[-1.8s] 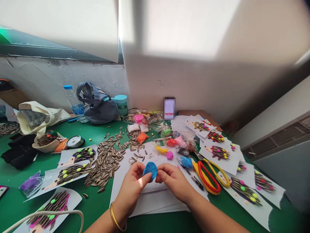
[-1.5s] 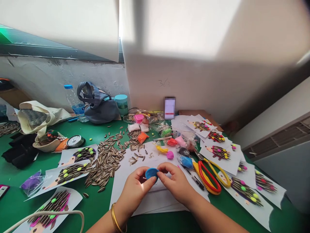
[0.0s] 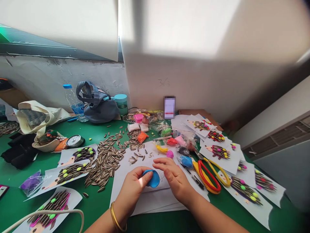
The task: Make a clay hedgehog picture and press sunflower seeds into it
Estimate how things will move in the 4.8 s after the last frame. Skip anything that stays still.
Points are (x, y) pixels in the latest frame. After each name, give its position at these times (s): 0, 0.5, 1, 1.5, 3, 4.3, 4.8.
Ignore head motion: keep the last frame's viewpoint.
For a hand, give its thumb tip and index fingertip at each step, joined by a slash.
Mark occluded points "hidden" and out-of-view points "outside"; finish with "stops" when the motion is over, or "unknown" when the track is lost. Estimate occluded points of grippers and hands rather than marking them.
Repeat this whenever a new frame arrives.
left hand: (154, 172)/(155, 173) (156, 175)/(154, 168) (153, 171)/(152, 169) (154, 171)/(153, 171) (155, 174)/(153, 175) (152, 170)/(147, 161) (156, 175)/(153, 176)
right hand: (164, 170)/(152, 168) (163, 172)/(150, 168) (160, 174)/(152, 165) (158, 173)/(158, 172) (155, 177)/(154, 170) (164, 181)/(154, 161) (156, 175)/(156, 178)

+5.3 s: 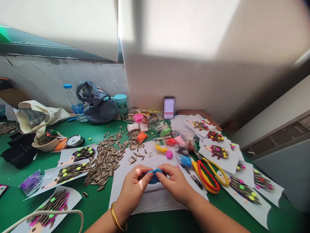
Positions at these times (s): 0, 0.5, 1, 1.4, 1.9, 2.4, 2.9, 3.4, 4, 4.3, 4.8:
left hand: (154, 173)/(154, 172) (155, 174)/(152, 165) (155, 175)/(152, 169) (154, 174)/(151, 174) (153, 174)/(151, 172) (154, 173)/(151, 173) (153, 173)/(150, 173) (154, 174)/(151, 173) (151, 170)/(150, 172) (146, 168)/(147, 160) (149, 167)/(146, 163)
right hand: (155, 174)/(154, 177) (158, 170)/(154, 173) (158, 173)/(158, 174) (157, 175)/(155, 173) (157, 176)/(155, 175) (157, 174)/(155, 175) (157, 174)/(155, 175) (157, 174)/(156, 175) (157, 172)/(156, 172) (158, 173)/(156, 170) (159, 176)/(155, 160)

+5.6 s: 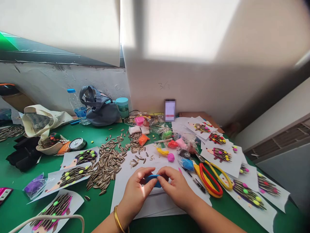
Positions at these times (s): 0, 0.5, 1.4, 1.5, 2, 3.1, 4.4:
blue clay piece: (154, 180) (153, 178) (155, 183) (154, 182) (158, 173) (158, 177) (160, 175)
left hand: (156, 179)/(155, 171) (153, 175)/(155, 169) (158, 179)/(158, 176) (159, 182)/(157, 172) (151, 170)/(147, 161) (148, 190)/(153, 169) (149, 187)/(160, 181)
right hand: (159, 178)/(158, 180) (159, 176)/(156, 173) (161, 174)/(155, 171) (159, 177)/(155, 171) (162, 170)/(159, 168) (161, 174)/(155, 170) (171, 169)/(161, 163)

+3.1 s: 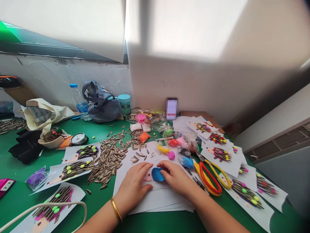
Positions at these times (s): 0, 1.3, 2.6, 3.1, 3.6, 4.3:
left hand: (148, 186)/(153, 166) (149, 184)/(160, 177) (148, 182)/(152, 162) (148, 182)/(155, 170) (149, 182)/(155, 169) (150, 183)/(156, 175)
right hand: (161, 171)/(156, 167) (171, 166)/(162, 160) (165, 184)/(153, 173) (168, 177)/(157, 167) stops

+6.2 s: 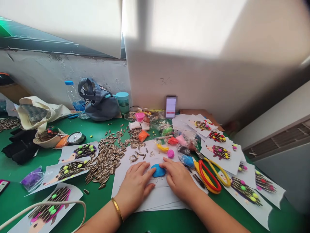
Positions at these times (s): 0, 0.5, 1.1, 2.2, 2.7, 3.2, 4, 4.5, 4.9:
left hand: (150, 183)/(155, 170) (150, 183)/(155, 170) (150, 183)/(155, 170) (150, 184)/(155, 170) (146, 182)/(151, 163) stops
right hand: (170, 173)/(161, 166) (172, 173)/(163, 168) (175, 172)/(165, 167) (171, 172)/(163, 164) (172, 174)/(162, 164) (172, 175)/(161, 168) (171, 180)/(158, 175) (168, 184)/(155, 178) (166, 185)/(153, 178)

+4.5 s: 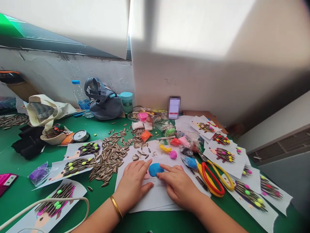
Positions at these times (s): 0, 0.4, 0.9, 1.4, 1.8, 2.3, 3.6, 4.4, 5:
right hand: (171, 185)/(158, 178) (169, 186)/(155, 178) (166, 187)/(153, 180) (165, 188)/(152, 179) (164, 189)/(150, 179) (164, 188)/(150, 176) (169, 185)/(156, 179) (165, 190)/(151, 185) (172, 184)/(158, 179)

